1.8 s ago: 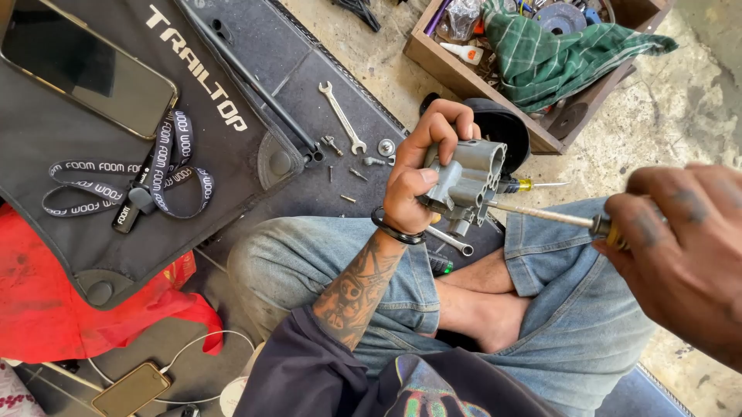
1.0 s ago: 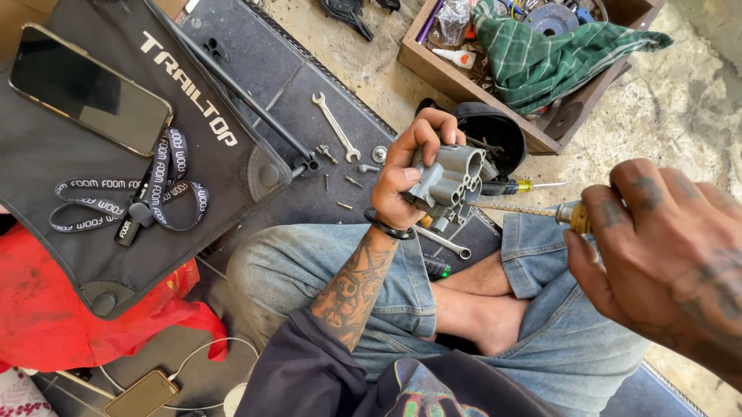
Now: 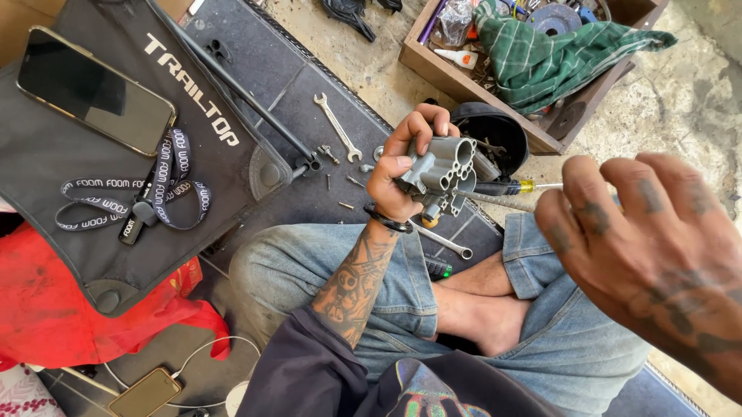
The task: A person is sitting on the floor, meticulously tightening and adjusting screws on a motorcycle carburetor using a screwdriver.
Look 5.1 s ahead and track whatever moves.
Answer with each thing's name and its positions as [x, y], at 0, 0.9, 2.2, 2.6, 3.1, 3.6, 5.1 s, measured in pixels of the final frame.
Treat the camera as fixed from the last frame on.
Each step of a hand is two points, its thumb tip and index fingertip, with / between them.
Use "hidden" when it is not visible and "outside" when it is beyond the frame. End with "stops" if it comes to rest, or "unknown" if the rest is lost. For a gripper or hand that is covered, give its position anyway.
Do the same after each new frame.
screwdriver with brown and yellow handle: [533, 208] [530, 209] [543, 213] [548, 206] [541, 211] [534, 207] [550, 206]
right hand: [581, 199]/[568, 185] [585, 193]/[575, 189] [580, 189]/[586, 196] [587, 209]/[567, 183] [592, 205]/[574, 191] [582, 192]/[578, 192] [578, 209]/[578, 174]

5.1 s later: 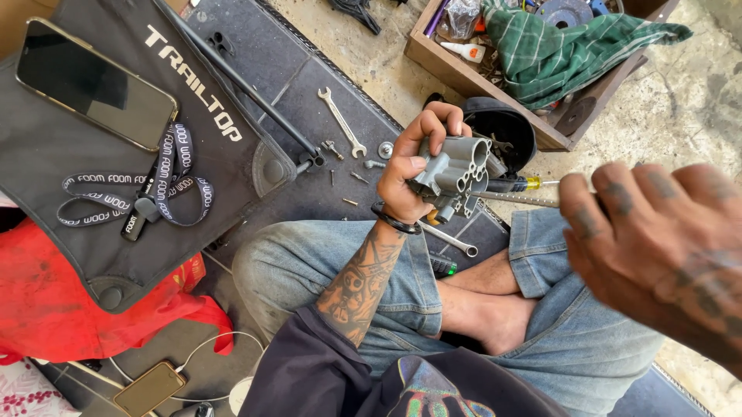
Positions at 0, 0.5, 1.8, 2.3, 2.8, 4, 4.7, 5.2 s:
screwdriver with brown and yellow handle: [556, 205] [556, 191] [555, 159] [554, 170] [553, 165] [551, 162] [555, 157] [550, 159]
left hand: [422, 165]/[431, 152] [409, 155]/[423, 147] [429, 150]/[443, 147] [428, 151]/[440, 148] [429, 152]/[440, 150] [426, 157]/[438, 154] [421, 158]/[434, 156] [432, 155]/[445, 155]
right hand: [586, 209]/[587, 173] [587, 222]/[601, 190] [613, 181]/[627, 139] [573, 179]/[597, 141] [609, 176]/[594, 141] [545, 198]/[586, 140] [577, 184]/[598, 127] [607, 165]/[631, 114]

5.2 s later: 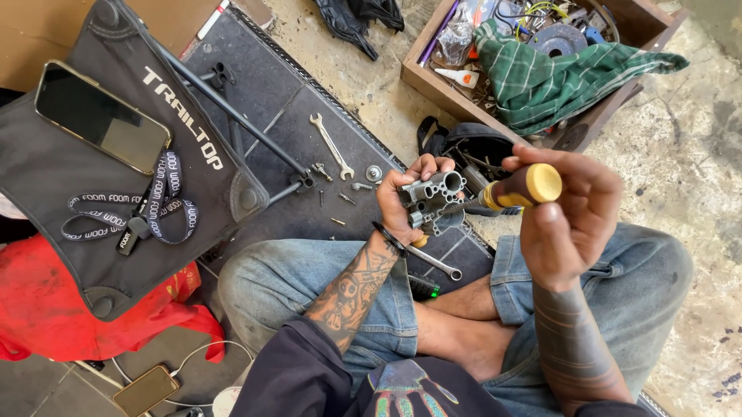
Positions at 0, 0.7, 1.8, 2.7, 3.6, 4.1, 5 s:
grey metal carburetor body: [435, 202] [433, 199] [434, 198] [434, 196] [435, 197] [415, 190] [389, 177]
screwdriver with brown and yellow handle: [496, 195] [495, 192] [501, 190] [494, 197] [500, 199] [528, 195] [409, 252]
left hand: [409, 177]/[422, 178] [408, 178]/[420, 177] [408, 177]/[420, 176] [408, 175]/[420, 174] [408, 175]/[422, 175] [387, 168]/[399, 166] [357, 156]/[369, 153]
right hand: [545, 204]/[567, 159] [544, 198]/[558, 155] [563, 199]/[568, 150] [530, 225]/[548, 182] [535, 221]/[551, 177] [546, 175]/[559, 137] [435, 258]/[425, 219]

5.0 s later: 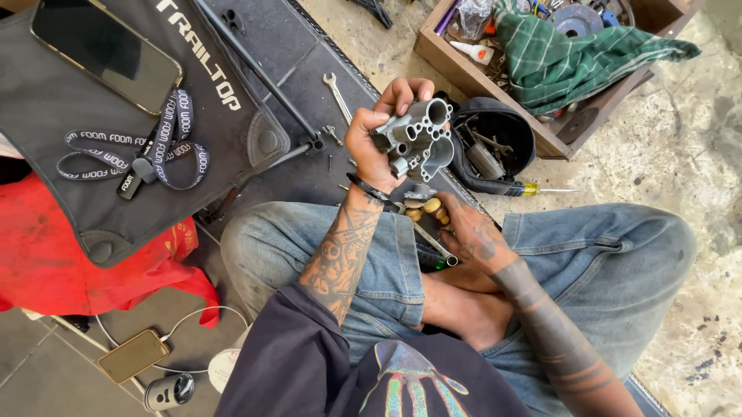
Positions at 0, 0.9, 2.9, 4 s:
grey metal carburetor body: [417, 138] [446, 164] [540, 162] [530, 165]
screwdriver with brown and yellow handle: [422, 227] [437, 226] stops
left hand: [385, 114]/[398, 111] [419, 151]/[467, 101] [451, 119]/[506, 115] [444, 151]/[441, 132]
right hand: [445, 237]/[438, 196] [480, 153]/[441, 152] [573, 163]/[569, 134] [536, 194]/[561, 156]

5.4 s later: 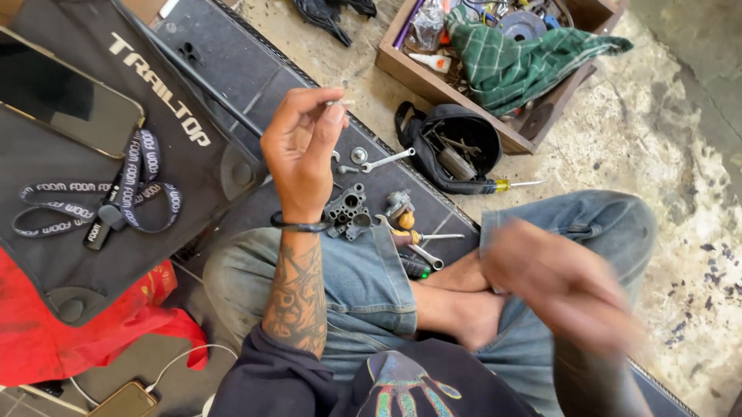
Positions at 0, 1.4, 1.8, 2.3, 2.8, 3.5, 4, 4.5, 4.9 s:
small brass carburetor jet: [343, 102] [408, 114] [415, 116] [417, 111] [457, 141] hidden hidden hidden hidden
green plaid cloth: [522, 61] [522, 61] [522, 61] [546, 55] [721, 55] [624, 196] [520, 196] [553, 173] [523, 156]
left hand: [341, 106]/[343, 91] [405, 119]/[409, 107] [407, 129]/[409, 114] [406, 120]/[408, 110] [443, 145]/[445, 137] [566, 195]/[572, 186] [579, 148]/[582, 138] [529, 109]/[534, 103] [512, 143]/[508, 125]
right hand: [555, 270]/[531, 262] [714, 317]/[657, 349] [482, 89]/[515, 67] [610, 9]/[613, 16] outside outside [564, 232]/[549, 210] [642, 193]/[639, 164] [530, 143]/[532, 129]

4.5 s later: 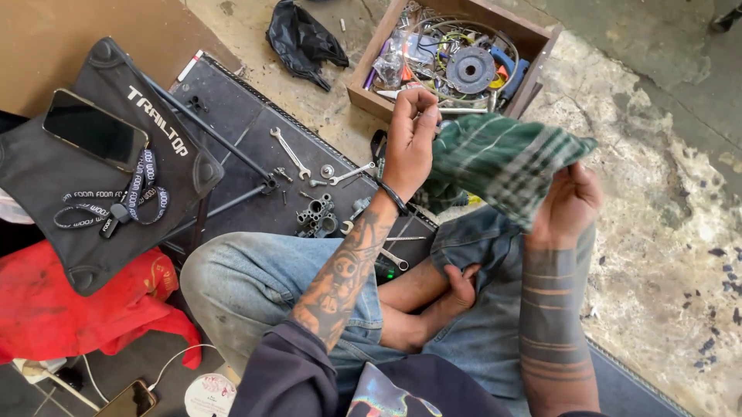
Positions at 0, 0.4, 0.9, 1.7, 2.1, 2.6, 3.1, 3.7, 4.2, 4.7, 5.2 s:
small brass carburetor jet: hidden hidden hidden hidden hidden hidden hidden [406, 148] [404, 138] [406, 146] [404, 131]
green plaid cloth: [504, 162] [444, 135] [420, 130] [424, 136] [422, 133] [424, 136] [426, 136] [421, 137] [423, 133] [418, 132] [429, 122]
left hand: [431, 105]/[435, 100] [435, 134]/[431, 122] [411, 157]/[415, 150] [402, 142]/[399, 155] [396, 144]/[389, 167] [404, 137]/[399, 156] [405, 139]/[402, 152] [405, 148]/[407, 152] [398, 143]/[396, 141] [406, 149]/[409, 146] [394, 132]/[396, 131]
right hand: [576, 165]/[568, 142] [436, 129]/[440, 120] [419, 147]/[419, 151] [411, 161]/[411, 161] [408, 168]/[403, 149] [413, 161]/[409, 170] [417, 162]/[411, 165] [423, 158]/[417, 164] [429, 148]/[420, 139] [414, 152]/[420, 159] [451, 128]/[443, 115]

